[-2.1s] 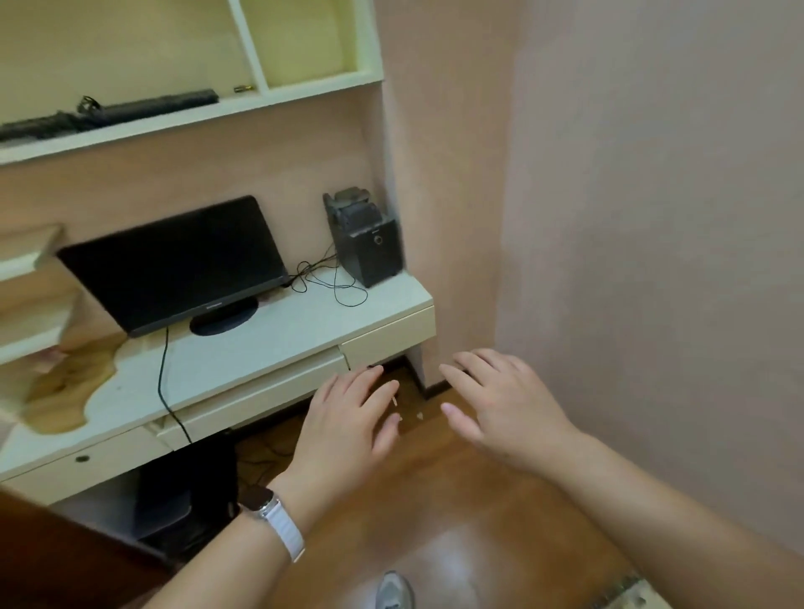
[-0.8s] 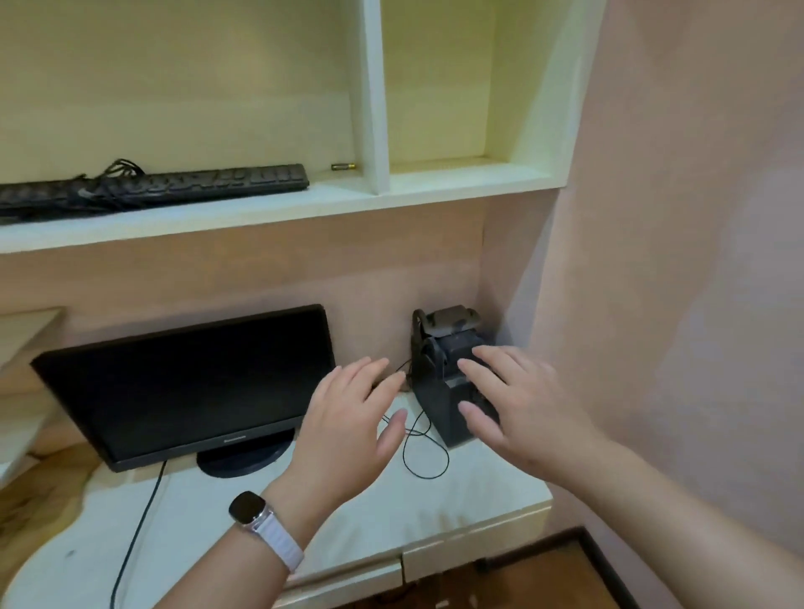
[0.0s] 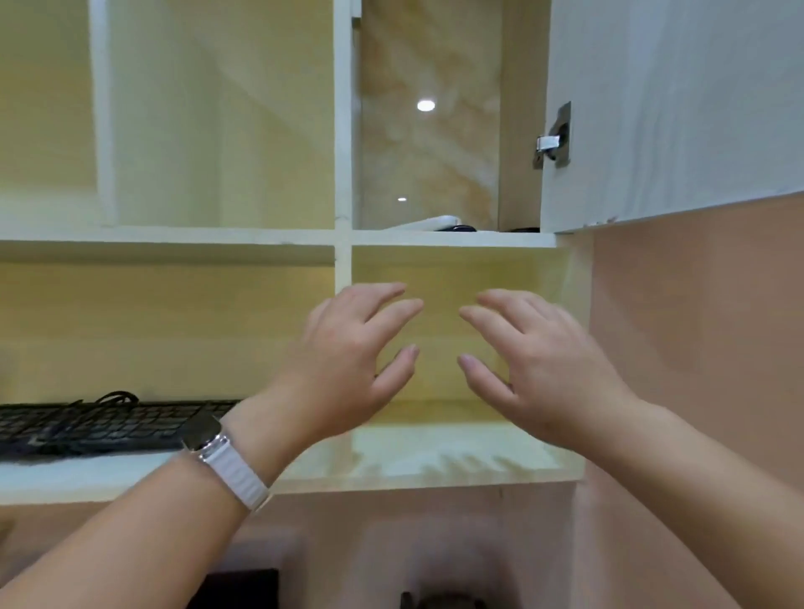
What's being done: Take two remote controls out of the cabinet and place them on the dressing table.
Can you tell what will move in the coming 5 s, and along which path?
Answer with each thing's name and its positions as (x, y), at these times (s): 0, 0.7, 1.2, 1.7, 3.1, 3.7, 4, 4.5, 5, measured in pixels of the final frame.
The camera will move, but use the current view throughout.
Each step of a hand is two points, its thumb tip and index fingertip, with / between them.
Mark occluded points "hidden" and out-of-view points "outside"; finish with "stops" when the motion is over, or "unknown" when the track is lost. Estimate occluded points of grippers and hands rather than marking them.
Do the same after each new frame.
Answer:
white remote with red button panel: (425, 225) (404, 232) (433, 214) hidden (394, 459) outside outside hidden hidden
black remote with colored buttons: (459, 229) (459, 229) (463, 228) (491, 225) (514, 454) outside outside hidden hidden
left hand: (412, 349)/(413, 308) (446, 236)/(470, 210) (431, 216)/(454, 217) (416, 192)/(431, 170) (409, 492)/(399, 442) outside outside unknown
right hand: (465, 355)/(472, 318) (447, 235)/(435, 217) (447, 235)/(464, 221) (498, 232)/(502, 225) (513, 501)/(507, 494) outside unknown

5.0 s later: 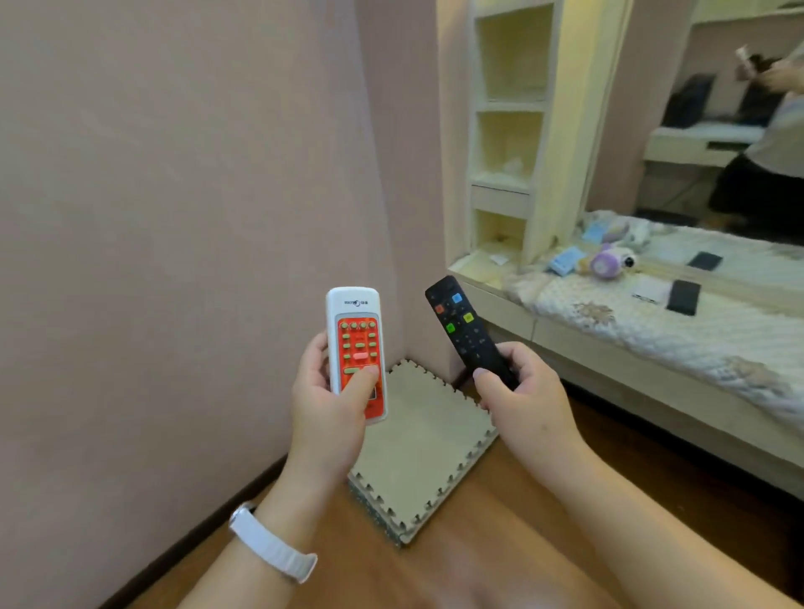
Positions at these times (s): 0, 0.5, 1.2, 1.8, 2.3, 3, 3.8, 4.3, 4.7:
white remote with red button panel: (357, 353) (426, 307) (514, 296) (663, 272) (712, 279) (715, 307) (716, 321) stops
black remote with colored buttons: (469, 333) (483, 290) (566, 281) (752, 263) (795, 277) (781, 283) (772, 296) stops
left hand: (372, 363)/(356, 331) (426, 302)/(417, 277) (511, 283)/(512, 272) (682, 257)/(684, 245) (732, 263)/(735, 254) (729, 283)/(723, 284) (736, 300)/(736, 301) (733, 302)/(719, 297) (705, 290)/(687, 290)
right hand: (476, 370)/(476, 368) (491, 321)/(489, 316) (566, 310)/(565, 304) (742, 293)/(742, 289) (784, 304)/(785, 302) (775, 306)/(775, 307) (760, 317)/(760, 316) (772, 319)/(769, 324) (717, 301)/(708, 299)

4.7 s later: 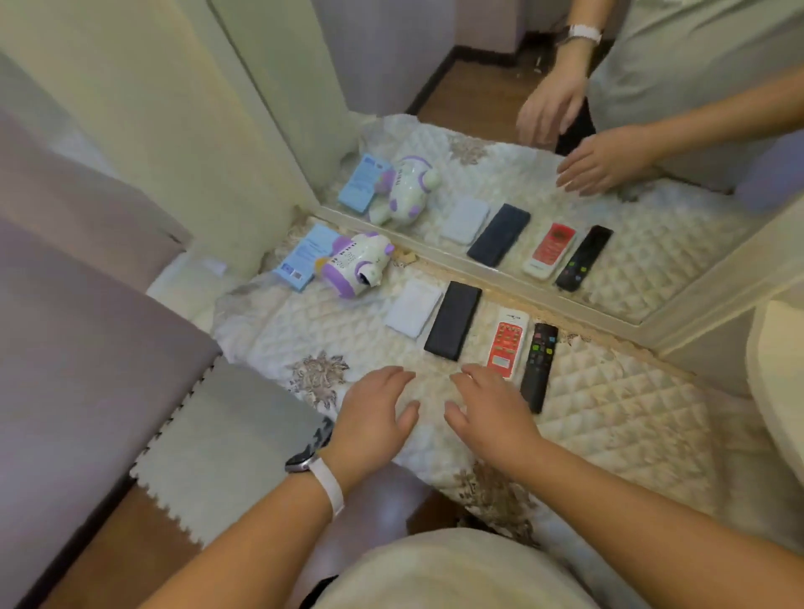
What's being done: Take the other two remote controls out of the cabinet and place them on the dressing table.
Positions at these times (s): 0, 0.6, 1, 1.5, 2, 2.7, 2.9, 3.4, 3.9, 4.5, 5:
left hand: (419, 399)/(412, 373) outside outside outside outside unknown
right hand: (449, 398)/(452, 374) outside outside outside outside unknown

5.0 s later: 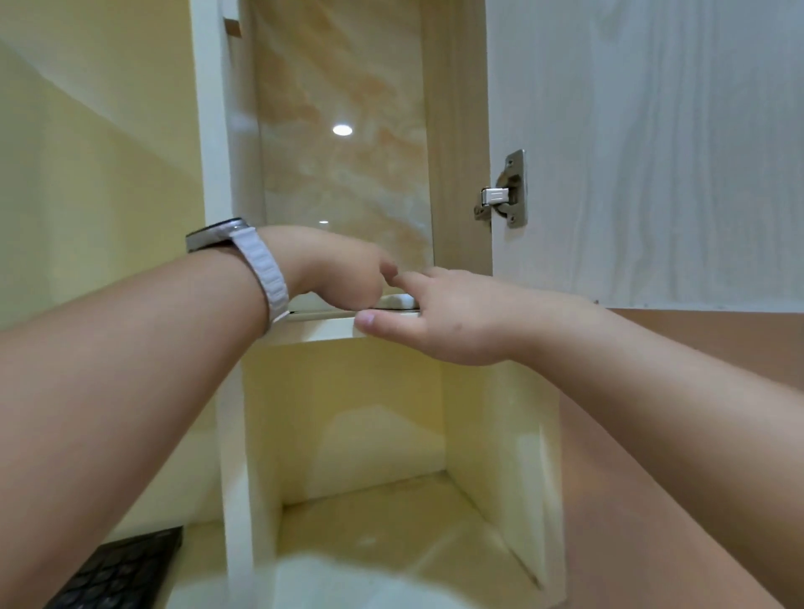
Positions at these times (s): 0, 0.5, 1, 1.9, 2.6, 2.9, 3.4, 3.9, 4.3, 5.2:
white remote with exposed batteries: (396, 301) (402, 303) (375, 300) (296, 317) (261, 307) (231, 324) (270, 427) (411, 576) outside hidden
glossy black remote with open battery slot: hidden hidden hidden (402, 301) (400, 303) (438, 294) (508, 350) (580, 538) outside hidden
left hand: (361, 296)/(394, 277) (367, 303)/(386, 295) (340, 301)/(360, 307) (319, 317)/(293, 313) (276, 315)/(271, 285) (246, 346)/(211, 348) (280, 433)/(268, 421) (415, 560)/(405, 551) outside unknown
right hand: (359, 316)/(384, 270) (357, 320)/(379, 282) (343, 298)/(400, 303) (382, 346)/(407, 293) (399, 337)/(401, 300) (467, 319)/(475, 308) (501, 411)/(504, 392) (564, 602)/(566, 584) outside unknown

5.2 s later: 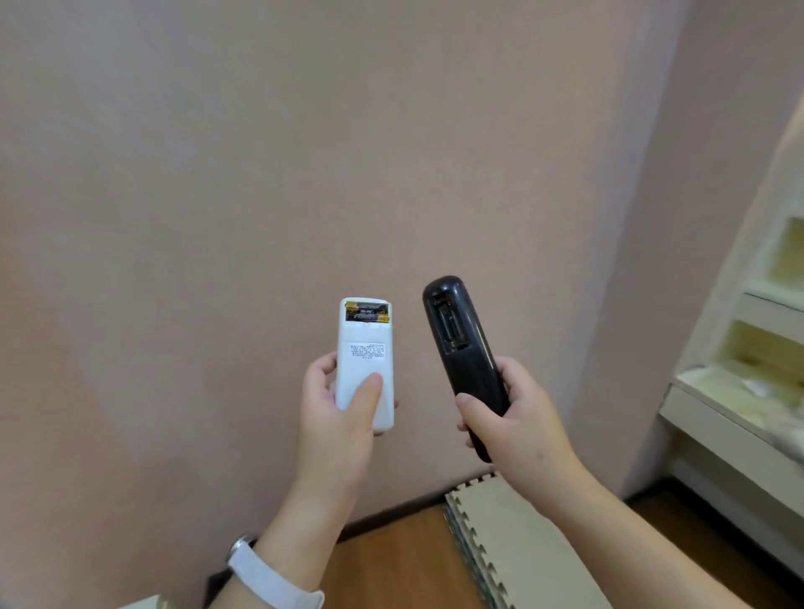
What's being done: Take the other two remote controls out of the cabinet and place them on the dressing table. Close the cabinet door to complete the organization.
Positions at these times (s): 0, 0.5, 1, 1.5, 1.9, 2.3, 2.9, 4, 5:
white remote with exposed batteries: (366, 363) outside outside outside outside outside outside outside outside
glossy black remote with open battery slot: (466, 362) outside outside outside outside outside outside outside outside
left hand: (375, 374)/(351, 349) outside/(801, 413) outside outside outside outside outside outside outside
right hand: (456, 402)/(461, 377) outside outside outside outside outside outside outside outside

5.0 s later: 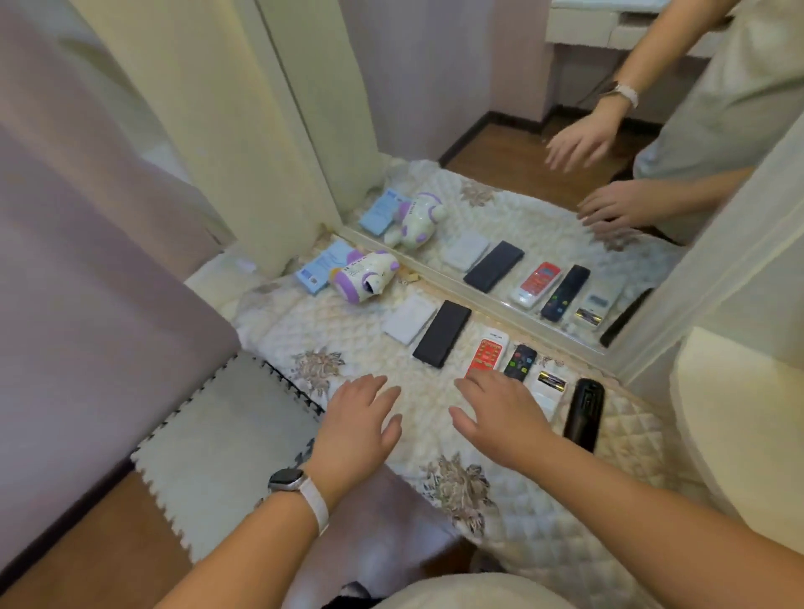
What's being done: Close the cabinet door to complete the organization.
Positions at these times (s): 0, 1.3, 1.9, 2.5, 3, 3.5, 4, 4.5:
left hand: (396, 419)/(393, 397) outside outside unknown
right hand: (454, 408)/(461, 390) outside outside outside unknown

